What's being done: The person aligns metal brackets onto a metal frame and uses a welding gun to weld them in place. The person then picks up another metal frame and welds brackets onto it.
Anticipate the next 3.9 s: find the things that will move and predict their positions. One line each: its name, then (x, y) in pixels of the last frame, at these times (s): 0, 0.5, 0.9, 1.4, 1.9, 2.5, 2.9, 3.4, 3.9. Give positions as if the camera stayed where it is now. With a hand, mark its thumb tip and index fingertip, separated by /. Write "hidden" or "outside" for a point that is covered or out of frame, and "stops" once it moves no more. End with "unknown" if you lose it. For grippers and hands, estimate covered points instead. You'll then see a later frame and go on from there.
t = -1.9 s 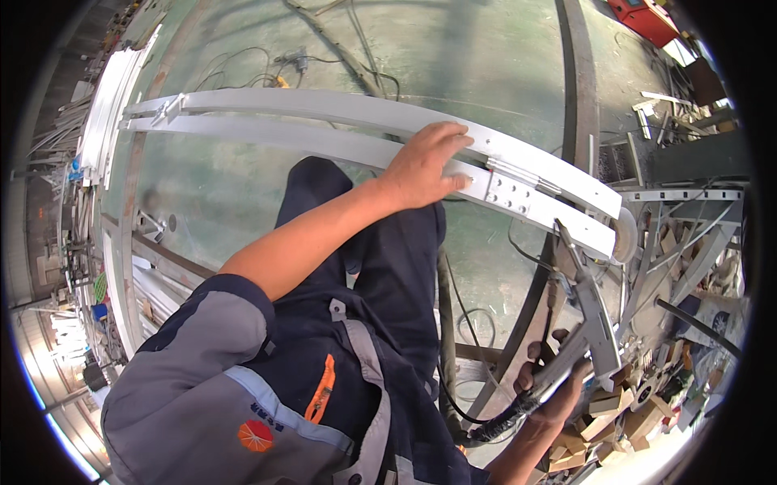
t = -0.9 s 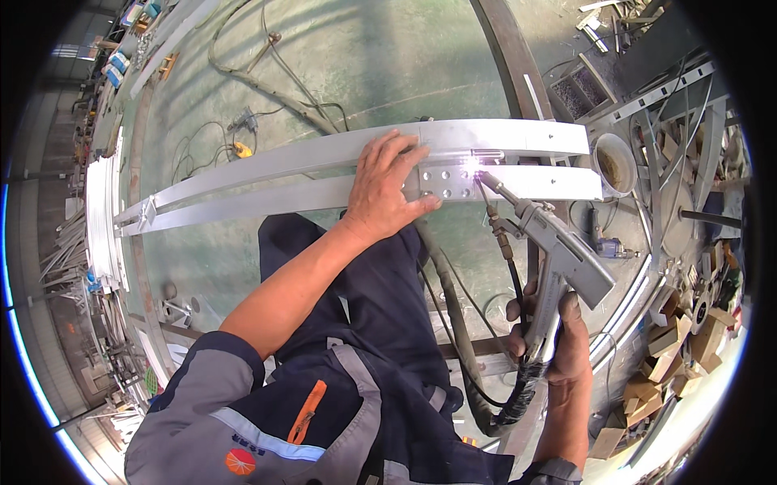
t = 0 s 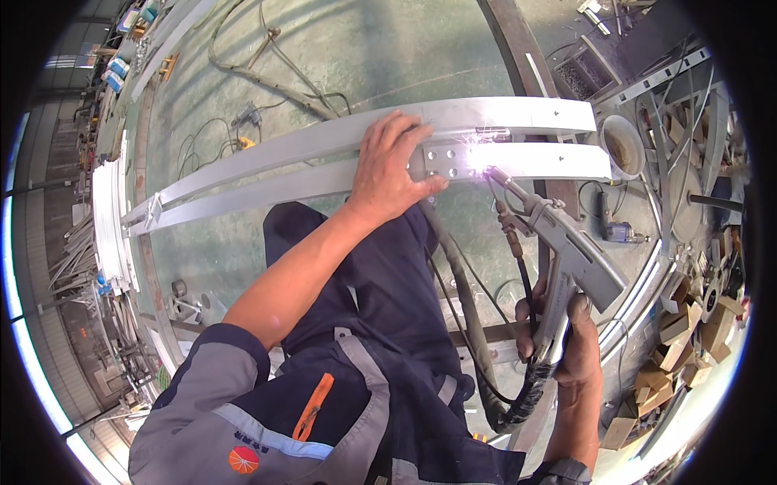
silver handheld welding gun: (575, 252) (573, 266) (591, 298) (507, 311) (416, 278) (404, 253) (396, 253) (402, 262) (408, 271)
left hand: (440, 184)/(427, 129) (442, 182)/(426, 129) (440, 181)/(428, 128) (446, 157)/(452, 127) (492, 146)/(491, 129) (475, 153)/(481, 126) (477, 153)/(487, 117) stops
right hand: (587, 295)/(538, 290) (582, 308)/(534, 299) (594, 345)/(547, 311) (461, 372)/(483, 334) (392, 318)/(430, 291) (384, 291)/(428, 262) (379, 288)/(426, 263) (379, 296)/(432, 271) (385, 305)/(431, 279)

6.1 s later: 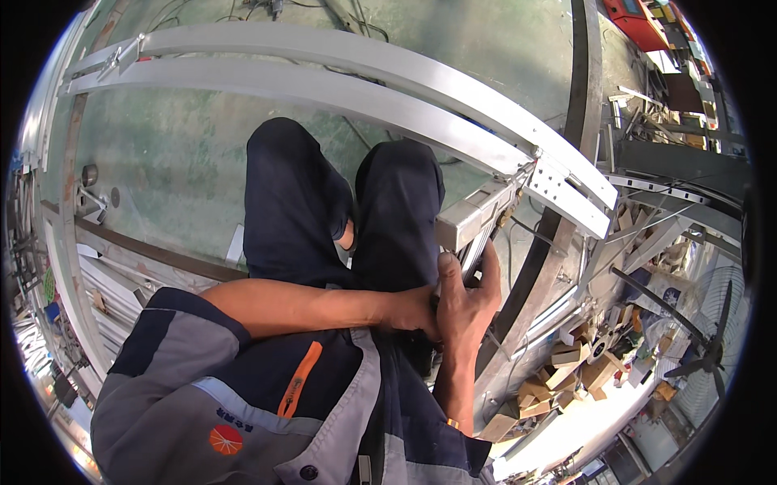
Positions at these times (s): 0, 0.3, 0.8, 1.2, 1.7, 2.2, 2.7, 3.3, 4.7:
silver handheld welding gun: (474, 218) (474, 217) (475, 222) (476, 227) (476, 232) (473, 254) (479, 213) (480, 212) (477, 226)
left hand: (437, 343)/(458, 325) (437, 342)/(458, 323) (438, 347)/(455, 331) (438, 352)/(452, 339) (436, 358)/(450, 346) (431, 371)/(448, 357) (444, 343)/(456, 334) (444, 341)/(456, 332) (437, 354)/(448, 347)
right hand: (445, 260)/(482, 244) (447, 257)/(482, 243) (446, 260)/(480, 248) (446, 265)/(478, 253) (445, 272)/(476, 256) (440, 291)/(474, 268) (453, 257)/(485, 241) (453, 252)/(485, 240) (445, 270)/(479, 255)

